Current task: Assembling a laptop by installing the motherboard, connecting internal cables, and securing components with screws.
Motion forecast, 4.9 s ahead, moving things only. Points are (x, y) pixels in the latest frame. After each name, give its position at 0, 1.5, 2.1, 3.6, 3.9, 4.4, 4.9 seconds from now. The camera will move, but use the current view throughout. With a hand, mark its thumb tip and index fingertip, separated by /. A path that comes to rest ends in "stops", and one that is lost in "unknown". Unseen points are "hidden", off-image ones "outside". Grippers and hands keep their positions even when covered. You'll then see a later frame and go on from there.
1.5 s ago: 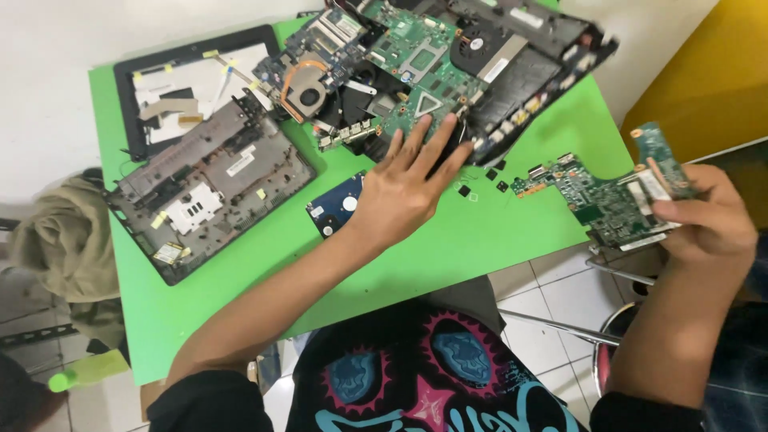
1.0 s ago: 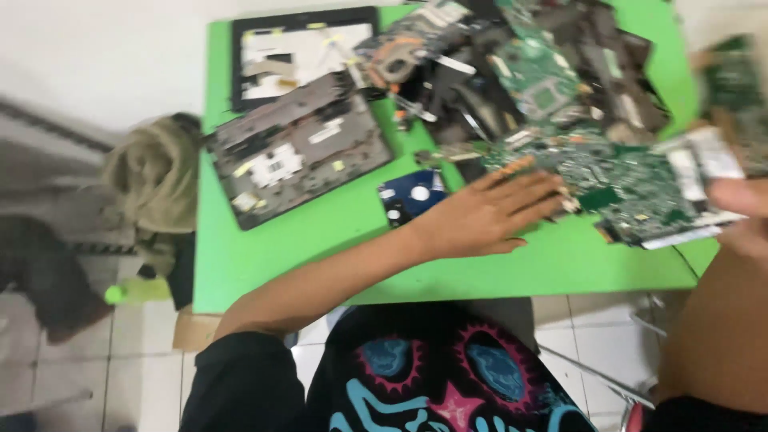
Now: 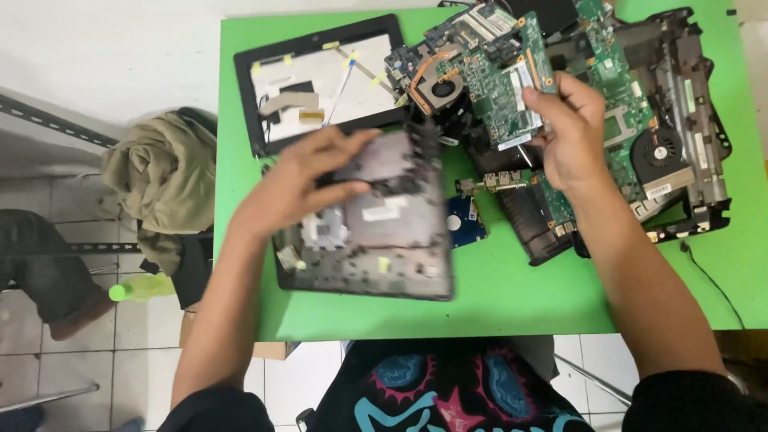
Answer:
small green motherboard: (508, 86) (508, 93) (601, 67) (363, 247) (376, 250) (398, 242) (356, 248)
small laptop bottom case: (364, 216) (387, 272) (387, 272) (383, 243) (382, 239) (393, 234) (383, 240)
blue hard drive: (463, 221) (398, 166) (445, 76) (483, 45) stops
left hand: (365, 185)/(378, 135) (394, 173)/(373, 150) (457, 123)/(457, 56) (339, 198)/(341, 188) (332, 197)/(332, 193) (313, 296)/(309, 266) (317, 307)/(330, 296)
right hand: (524, 94)/(528, 96) (522, 102)/(539, 120) (641, 78)/(623, 64) (375, 236)/(382, 203) (396, 282)/(382, 207) (407, 248)/(414, 224) (359, 233)/(365, 219)

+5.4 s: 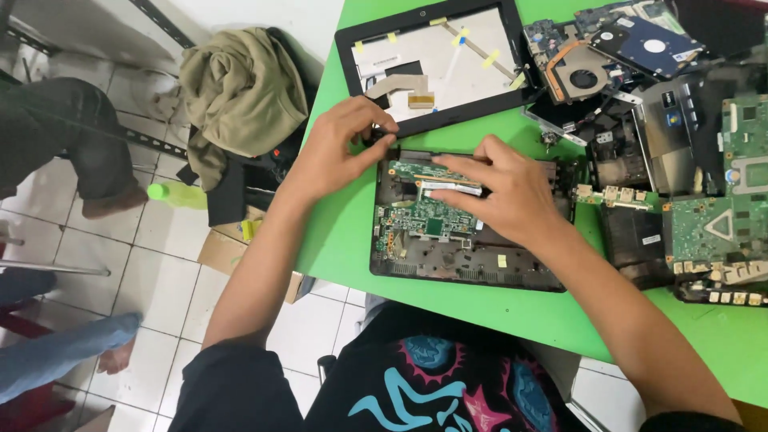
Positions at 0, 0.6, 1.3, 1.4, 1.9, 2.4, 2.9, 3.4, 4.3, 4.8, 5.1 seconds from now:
small green motherboard: (428, 206) (434, 211) (432, 217) (433, 216) (439, 211) (459, 196) (432, 220) (436, 222) (439, 229) (456, 197) (451, 196)
small laptop bottom case: (472, 220) (476, 225) (476, 225) (476, 225) (476, 225) (485, 210) (482, 213) (489, 215) (494, 203) stops
left hand: (395, 143)/(397, 133) (401, 156)/(400, 137) (375, 141)/(368, 144) (373, 190)/(357, 195) (391, 263)/(391, 240) (410, 237)/(406, 219) (404, 269)/(403, 267) (380, 161)/(400, 141) (408, 149)/(412, 148) (388, 154)/(396, 159) (397, 148)/(407, 141)
right hand: (437, 190)/(443, 161) (447, 221)/(462, 176) (436, 240)/(422, 232) (436, 249)/(422, 233) (443, 253)/(453, 183) (458, 236)/(481, 165) (428, 257)/(448, 188) (428, 261)/(457, 192) (435, 274)/(457, 201) (449, 236)/(480, 171) (444, 233)/(471, 174)

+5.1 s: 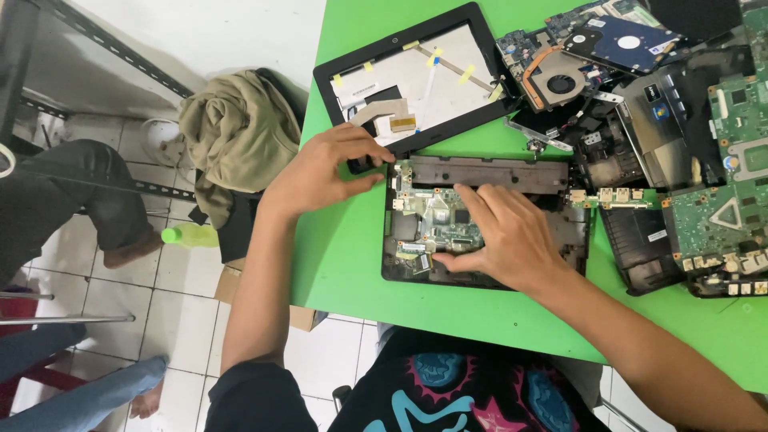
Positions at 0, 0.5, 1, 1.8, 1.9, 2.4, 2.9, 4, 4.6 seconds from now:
small green motherboard: (440, 216) (441, 222) (447, 217) (428, 244) (427, 243) (429, 238) (436, 236) (431, 228) (432, 228)
black-framed laptop screen: (414, 82) (414, 82) (417, 82) (413, 49) (408, 43) (427, 37) (569, 65) (550, 84) (535, 91)
left hand: (379, 177)/(387, 170) (358, 173)/(379, 158) (352, 121)/(325, 81) (320, 19)/outside (316, 21)/outside (288, 32)/(275, 8) (410, 40)/(406, 15) (412, 35)/outside (438, 38)/(430, 14)
right hand: (439, 254)/(457, 192) (450, 265)/(461, 193) (444, 261)/(470, 186) (440, 294)/(441, 212) (440, 292)/(443, 213) (437, 288)/(448, 209) (438, 283)/(457, 207) (433, 270)/(451, 197) (432, 271)/(450, 199)

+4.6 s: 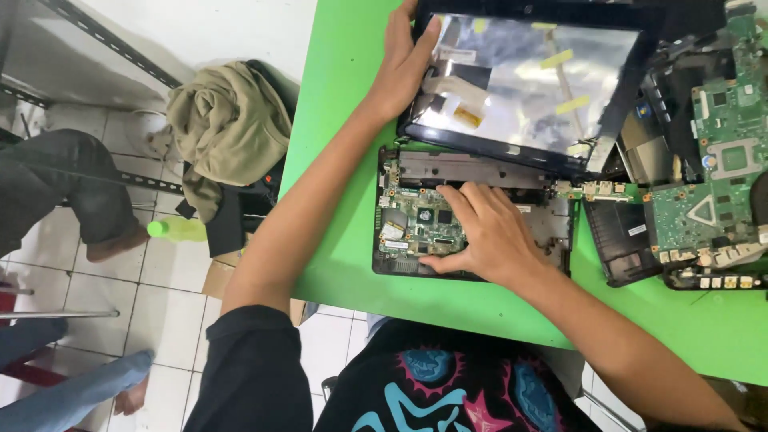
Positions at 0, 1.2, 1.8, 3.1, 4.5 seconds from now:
black-framed laptop screen: (526, 84) (471, 61) stops
left hand: (432, 28)/(424, 4) (429, 145)/(435, 121) (394, 161)/(396, 140) (385, 161)/(397, 153) (385, 159)/(395, 154)
right hand: (423, 260)/(442, 190) (422, 253)/(436, 186) (424, 253)/(441, 187) (444, 265)/(450, 187) (440, 265)/(450, 187)

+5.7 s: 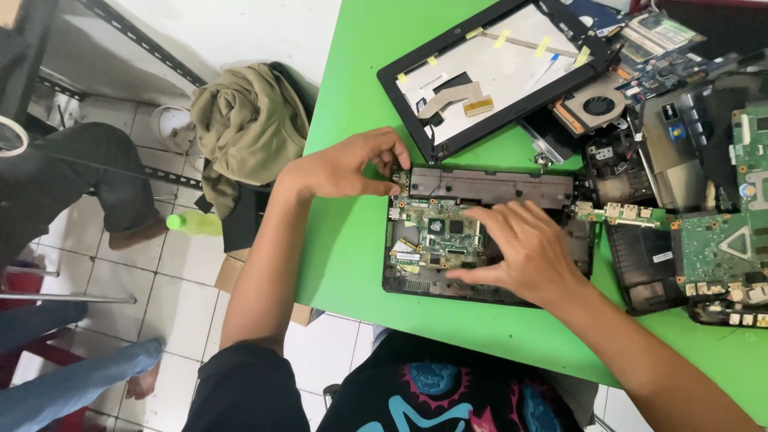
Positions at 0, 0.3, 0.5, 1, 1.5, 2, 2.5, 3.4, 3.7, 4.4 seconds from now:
small green wireless card with white label: hidden hidden hidden hidden (532, 222) (511, 208) (485, 233) (514, 240) stops
left hand: (397, 195)/(405, 168) (388, 197)/(401, 159) (390, 198)/(399, 166) (397, 191)/(404, 153) (482, 171)/(478, 164) (495, 203)/(497, 196) (481, 182)/(485, 178) (469, 171)/(474, 165) stops
right hand: (449, 277)/(464, 210) (467, 270)/(479, 220) (462, 266)/(474, 222) (475, 254)/(487, 210) (510, 218)/(500, 196) (502, 223)/(502, 196) (485, 242)/(474, 224) (399, 268)/(407, 235) (405, 268)/(398, 246) (388, 251)/(387, 251)

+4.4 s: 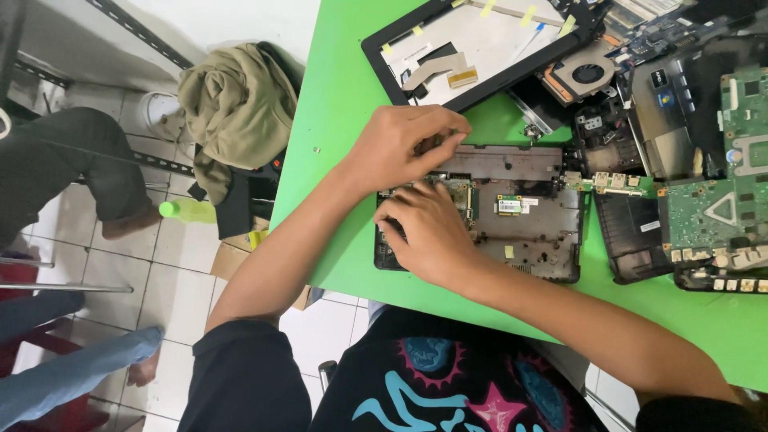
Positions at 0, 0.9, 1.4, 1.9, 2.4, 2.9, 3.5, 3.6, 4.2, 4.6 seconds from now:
small green motherboard: (442, 196) (442, 196) (442, 196) (442, 196) (464, 225) (475, 225) (535, 274) stops
large green motherboard: (742, 162) (742, 162) (742, 162) (742, 162) (742, 162) (742, 162) outside outside outside outside
large black laptop chassis with fan: (724, 274) (724, 274) (724, 274) (724, 274) (724, 274) (724, 274) outside outside outside outside
black plastic laptop cover: (632, 236) (632, 236) (632, 236) (632, 236) (632, 236) (632, 236) (632, 236) (632, 236) (632, 236) (641, 251)
left hand: (459, 136)/(469, 129) (458, 135)/(466, 129) (445, 156)/(450, 152) (439, 189)/(453, 179) (452, 230)/(475, 198) (434, 228)/(456, 192) (488, 226)/(489, 198) (513, 229)/(519, 204) (556, 234)/(553, 220) (594, 244)/(606, 241)
right hand: (382, 222)/(380, 223) (382, 248)/(364, 266) (366, 266)/(369, 279) (406, 255)/(400, 250) (594, 197)/(593, 185) (651, 231)/(690, 191) (712, 234)/(754, 199) (730, 223)/(765, 187) (634, 243)/(679, 211) (646, 288)/(699, 232)

